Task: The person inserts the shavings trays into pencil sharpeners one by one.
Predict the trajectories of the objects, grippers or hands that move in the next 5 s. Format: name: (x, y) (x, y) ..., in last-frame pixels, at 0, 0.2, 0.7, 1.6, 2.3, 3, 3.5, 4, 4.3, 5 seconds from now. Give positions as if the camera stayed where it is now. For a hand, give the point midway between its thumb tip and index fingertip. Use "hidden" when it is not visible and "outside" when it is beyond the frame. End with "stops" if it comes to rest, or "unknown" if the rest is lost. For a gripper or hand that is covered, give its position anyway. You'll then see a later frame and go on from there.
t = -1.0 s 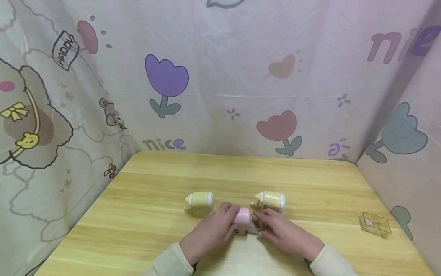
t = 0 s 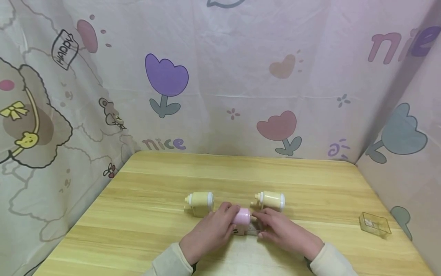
right hand: (252, 227) (250, 228) (247, 228) (245, 227) (243, 229) (243, 222) (242, 221) stops

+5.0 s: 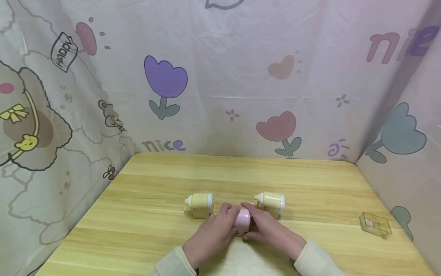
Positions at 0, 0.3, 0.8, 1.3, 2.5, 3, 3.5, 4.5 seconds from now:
pink pencil sharpener: (240, 221) (237, 214) (237, 206) stops
clear yellow shavings tray: (376, 225) (376, 225) (376, 225) (376, 225) (371, 222) (359, 219) (308, 224) (289, 239)
left hand: (233, 223) (232, 216) (231, 206) (237, 222) (241, 241) (241, 241) (240, 241) (261, 218)
right hand: (239, 223) (252, 229) (278, 232) (315, 214) (373, 223) (362, 220) (311, 227) (290, 241)

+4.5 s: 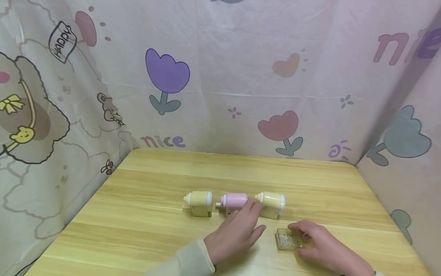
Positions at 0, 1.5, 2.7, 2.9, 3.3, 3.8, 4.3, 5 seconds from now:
yellow pencil sharpener: (271, 205) (268, 206) (265, 224) (261, 228) (253, 230) (247, 228) stops
left hand: (261, 219) (259, 204) (260, 222) (255, 224) (247, 228) (237, 227) stops

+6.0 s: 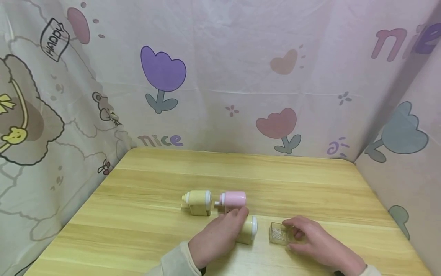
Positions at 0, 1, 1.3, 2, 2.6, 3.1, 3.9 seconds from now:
clear yellow shavings tray: (283, 234) (273, 232) (269, 232) (266, 230) (263, 231) stops
right hand: (283, 238) (273, 237) (269, 235) (266, 233) (262, 234) stops

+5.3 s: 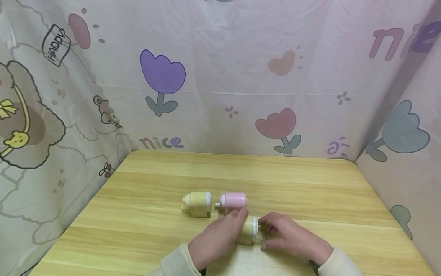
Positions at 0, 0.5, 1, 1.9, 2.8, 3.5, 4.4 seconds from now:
right hand: (257, 238) (256, 238) (252, 242) (249, 241) (246, 238) stops

